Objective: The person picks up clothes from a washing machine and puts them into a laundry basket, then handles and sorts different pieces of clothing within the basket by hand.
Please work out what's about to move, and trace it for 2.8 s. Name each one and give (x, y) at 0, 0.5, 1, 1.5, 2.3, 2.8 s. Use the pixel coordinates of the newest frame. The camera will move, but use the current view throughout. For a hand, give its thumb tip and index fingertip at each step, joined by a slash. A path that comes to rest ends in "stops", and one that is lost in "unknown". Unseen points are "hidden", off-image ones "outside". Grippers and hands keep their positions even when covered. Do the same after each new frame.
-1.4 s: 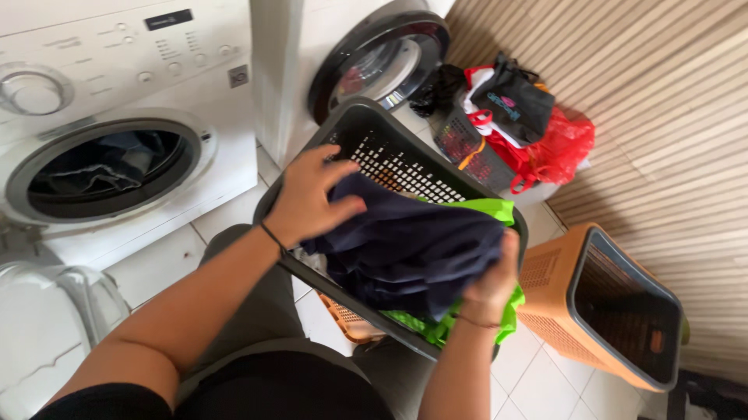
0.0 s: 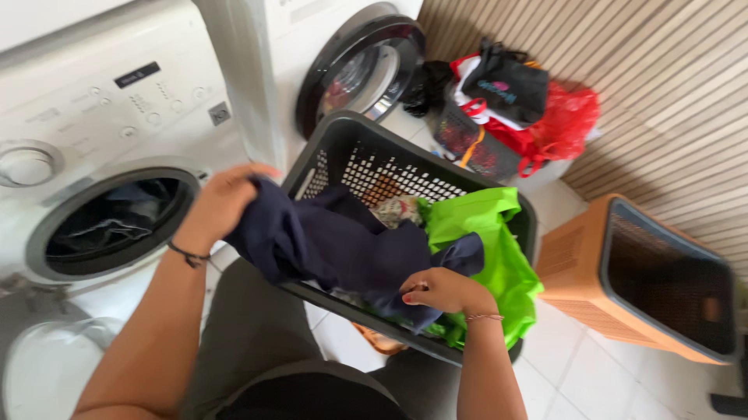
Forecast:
navy blue garment: (339, 247) (325, 248) (360, 256) (385, 246) (376, 203) (423, 223)
left hand: (251, 194)/(274, 178) (274, 219)/(286, 204) (348, 255)/(365, 235) (376, 228)/(365, 199) (342, 115)/(338, 92) (408, 269)/(388, 155)
right hand: (411, 300)/(408, 295) (375, 256)/(377, 250) (435, 257)/(418, 264) (485, 201)/(475, 176) (466, 200)/(478, 194) (455, 194)/(455, 185)

